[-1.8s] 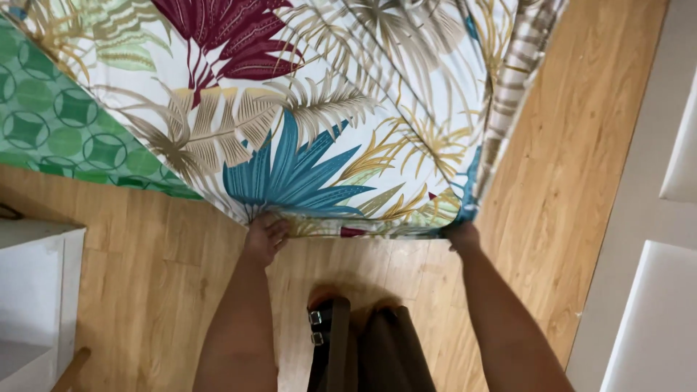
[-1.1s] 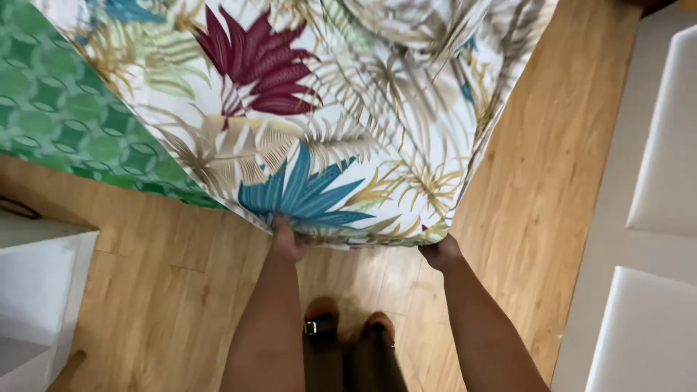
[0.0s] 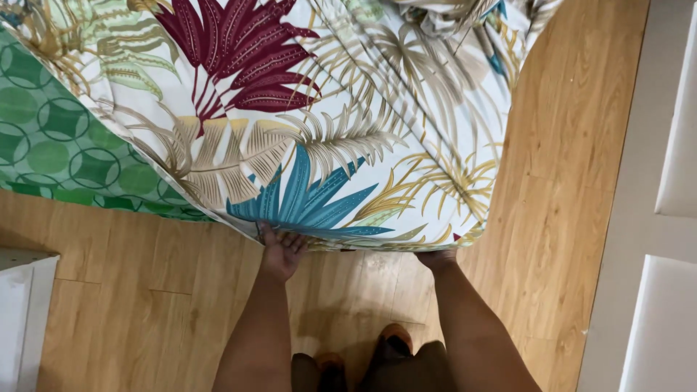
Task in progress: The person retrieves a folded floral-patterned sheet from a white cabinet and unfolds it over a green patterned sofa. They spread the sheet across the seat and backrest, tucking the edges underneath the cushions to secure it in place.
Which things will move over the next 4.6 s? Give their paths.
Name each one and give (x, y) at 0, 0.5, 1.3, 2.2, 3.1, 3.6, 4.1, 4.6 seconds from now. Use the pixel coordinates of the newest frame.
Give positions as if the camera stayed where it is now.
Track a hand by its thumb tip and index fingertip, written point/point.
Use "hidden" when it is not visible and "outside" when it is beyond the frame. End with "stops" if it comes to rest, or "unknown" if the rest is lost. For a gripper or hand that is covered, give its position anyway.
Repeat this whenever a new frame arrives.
floral-patterned sheet: (332, 103) (323, 106) (319, 107) (355, 60) (313, 10) stops
left hand: (265, 222)/(286, 229) (249, 221)/(280, 227) (234, 201)/(251, 213) (299, 203)/(296, 200) (184, 227)/(180, 202) (86, 153)/(85, 137) (1, 113)/(1, 98) outside
right hand: (451, 218)/(425, 209) (442, 213)/(422, 206) (447, 186)/(423, 180) (436, 170)/(443, 146) (242, 196)/(220, 136) (95, 75)/(82, 32) (19, 36)/(16, 1) outside

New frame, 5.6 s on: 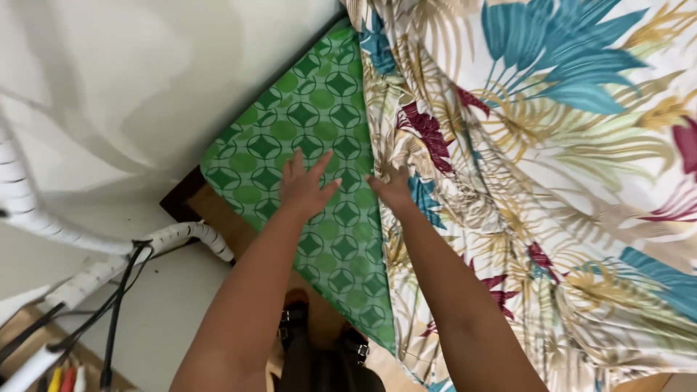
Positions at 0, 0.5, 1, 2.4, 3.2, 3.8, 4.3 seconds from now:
floral-patterned sheet: (528, 201) (505, 206) (469, 217) (434, 216) (443, 212) (436, 222) (420, 213)
left hand: (338, 183)/(328, 153) (347, 159)/(344, 136) (319, 163)/(329, 151) (224, 180)/(219, 172) (210, 176)/(225, 164) (224, 193)/(234, 189) (228, 203)/(239, 193)
right hand: (367, 179)/(384, 165) (357, 163)/(374, 150) (282, 201)/(288, 183) (271, 246)/(249, 233) (289, 216)/(282, 209) (522, 112)/(537, 95) (494, 129)/(510, 87)

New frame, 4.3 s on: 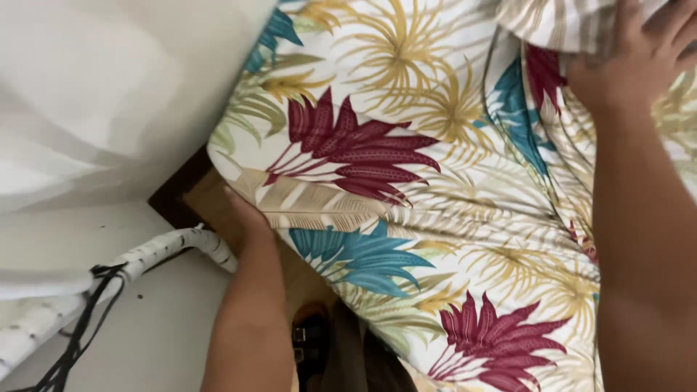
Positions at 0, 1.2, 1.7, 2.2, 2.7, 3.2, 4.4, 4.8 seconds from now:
floral-patterned sheet: (479, 191) (537, 285) (561, 315) (583, 319) (580, 325) (595, 316) (587, 315) (617, 305)
left hand: (226, 189)/(238, 178) (329, 296)/(327, 283) (337, 298)/(357, 284) (339, 290)/(356, 275) (366, 310)/(358, 288) (412, 336)/(407, 335) (311, 286)/(296, 278) (404, 318)/(407, 298)
right hand: (590, 71)/(625, 4) (370, 315)/(362, 283) (388, 373)/(369, 337) (391, 365)/(396, 358) outside/(403, 376) (441, 386)/(443, 380) (410, 383)/(404, 374) (462, 386)/(464, 370)

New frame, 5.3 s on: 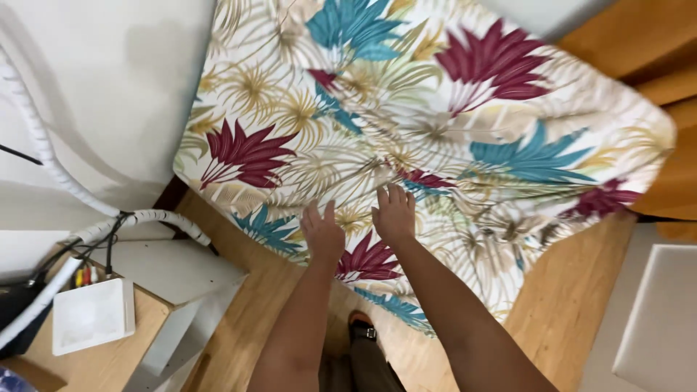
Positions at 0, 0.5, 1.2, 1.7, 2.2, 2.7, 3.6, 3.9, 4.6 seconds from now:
floral-patterned sheet: (408, 163) (408, 163) (408, 163) (408, 163) (408, 163) (408, 163) (501, 79) (499, 86) (485, 93)
left hand: (332, 225)/(330, 202) (416, 279)/(418, 248) (477, 271)/(487, 239) (646, 281)/(654, 237) (637, 203)/(627, 163) (659, 155)/(641, 118) (677, 79)/(669, 82) (657, 59)/(649, 67) (610, 50)/(603, 55)
right hand: (373, 209)/(380, 187) (456, 247)/(461, 223) outside outside outside outside outside (685, 46)/(676, 10) (676, 42)/outside

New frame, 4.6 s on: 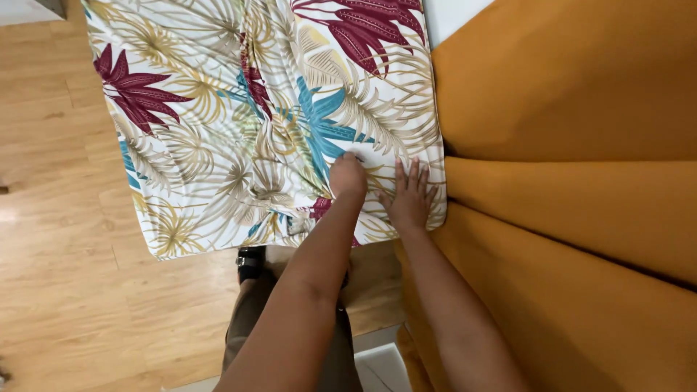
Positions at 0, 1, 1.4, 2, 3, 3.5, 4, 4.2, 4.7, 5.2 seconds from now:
floral-patterned sheet: (267, 103) (288, 104) (296, 102) (299, 101) (292, 80) (296, 72) (309, 72) (309, 83) stops
left hand: (357, 162)/(352, 162) (358, 150)/(344, 138) (367, 144)/(344, 107) (363, 150)/(329, 109) (394, 212)/(377, 211) (379, 218)/(361, 197) (350, 198)/(336, 167) (320, 183)/(312, 148) (208, 142)/(198, 99) (176, 133)/(163, 83)
right hand: (377, 193)/(400, 160) (413, 138)/(438, 111) (463, 133)/(474, 125) (469, 154)/(480, 150) (448, 188)/(465, 194) (458, 209)/(458, 208) (419, 172)/(442, 169) (386, 157)/(407, 150) (270, 146)/(288, 132) (214, 126)/(242, 110)

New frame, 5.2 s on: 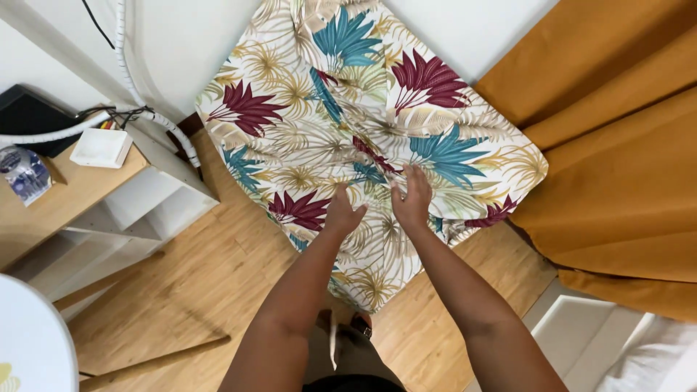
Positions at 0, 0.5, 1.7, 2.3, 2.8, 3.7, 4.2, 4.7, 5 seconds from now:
floral-patterned sheet: (365, 147) (365, 147) (365, 147) (365, 147) (365, 147) (365, 147) (280, 107) stops
left hand: (366, 206)/(344, 183) (319, 193)/(300, 169) (249, 146)/(239, 120) (198, 108)/(197, 78) (202, 104)/(202, 82) (220, 69)/(217, 65) (239, 60)/(242, 52) (239, 44)/(226, 34) (210, 25)/(211, 25)
right hand: (394, 185)/(407, 166) (341, 179)/(356, 161) (268, 124)/(293, 106) (187, 78)/(216, 57) (198, 68)/(225, 50) (229, 67)/(243, 50) (242, 71)/(254, 53) (256, 74)/(261, 78) (242, 65)/(257, 67)

